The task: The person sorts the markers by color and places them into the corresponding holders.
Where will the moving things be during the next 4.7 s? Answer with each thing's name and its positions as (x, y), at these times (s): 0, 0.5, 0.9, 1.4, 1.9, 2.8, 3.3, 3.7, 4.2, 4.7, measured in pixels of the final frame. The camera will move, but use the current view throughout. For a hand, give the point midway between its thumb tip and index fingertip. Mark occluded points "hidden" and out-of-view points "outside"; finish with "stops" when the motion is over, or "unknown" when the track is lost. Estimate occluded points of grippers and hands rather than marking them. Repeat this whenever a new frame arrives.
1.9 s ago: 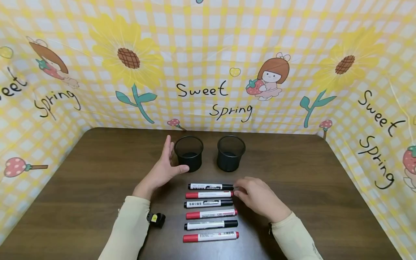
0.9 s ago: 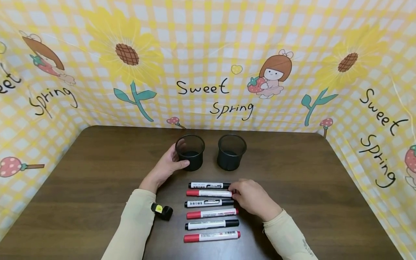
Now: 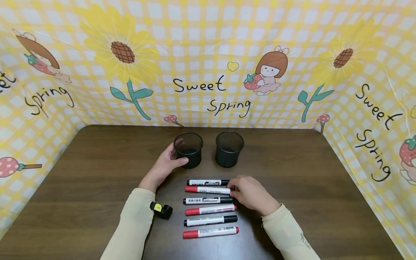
red-capped white marker: (209, 190) (209, 190) (208, 187) (219, 177) (217, 157) (188, 134) (182, 142) stops
right hand: (223, 190) (223, 189) (221, 185) (220, 170) (214, 147) (179, 125) (173, 133) (173, 133) (172, 133) (173, 129)

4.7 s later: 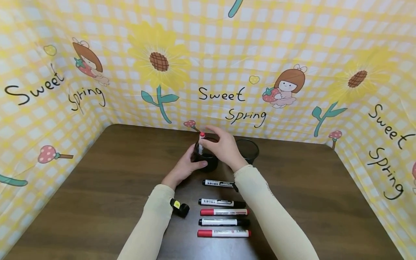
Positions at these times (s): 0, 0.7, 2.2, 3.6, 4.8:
red-capped white marker: (224, 212) (224, 212) (221, 211) (226, 152) (210, 137)
right hand: (196, 132) (236, 195) (233, 212) (225, 144) (203, 127)

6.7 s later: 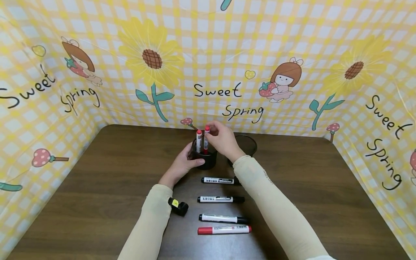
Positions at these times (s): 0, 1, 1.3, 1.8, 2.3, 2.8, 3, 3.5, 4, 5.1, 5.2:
red-capped white marker: (224, 230) (224, 230) (224, 230) (225, 229) (224, 231) (222, 235) (220, 236) (227, 219) (231, 174) (218, 134) (216, 137)
right hand: (199, 130) (220, 158) (229, 197) (236, 229) (235, 231) (236, 232) (233, 232) (231, 213) (227, 166) (211, 126) (209, 128)

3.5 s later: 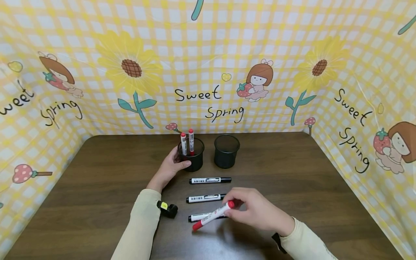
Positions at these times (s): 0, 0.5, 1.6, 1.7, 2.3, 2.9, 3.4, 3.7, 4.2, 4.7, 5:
red-capped white marker: (214, 215) (214, 171) (201, 136) (200, 138) (198, 143) stops
right hand: (217, 209) (209, 163) (193, 128) (192, 130) (189, 136) (189, 138) (189, 137) (188, 136) (189, 135) (211, 131) (223, 142)

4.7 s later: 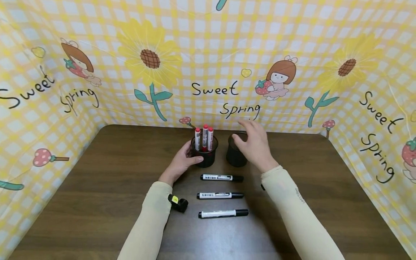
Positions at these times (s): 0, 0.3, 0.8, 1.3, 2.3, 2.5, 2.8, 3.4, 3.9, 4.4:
black mesh pen holder: (239, 149) (239, 149) (240, 149) (238, 148) (256, 155) stops
left hand: (194, 148) (194, 148) (193, 147) (193, 146) (193, 147) (191, 147) (182, 153) (198, 174) (199, 175) (199, 167)
right hand: (227, 128) (238, 140) (234, 144) (229, 145) (246, 151) stops

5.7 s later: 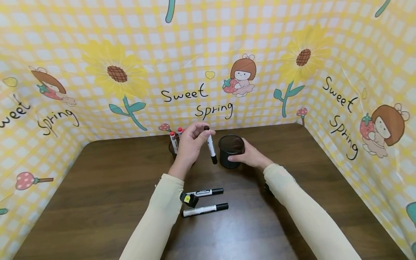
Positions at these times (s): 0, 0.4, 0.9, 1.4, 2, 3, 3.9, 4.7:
black-capped white marker: (211, 145) (215, 137) (223, 131) (225, 142) (227, 144) (234, 149) stops
left hand: (203, 129) (209, 119) (217, 120) (222, 131) (224, 134) (218, 133) (177, 184) (175, 196)

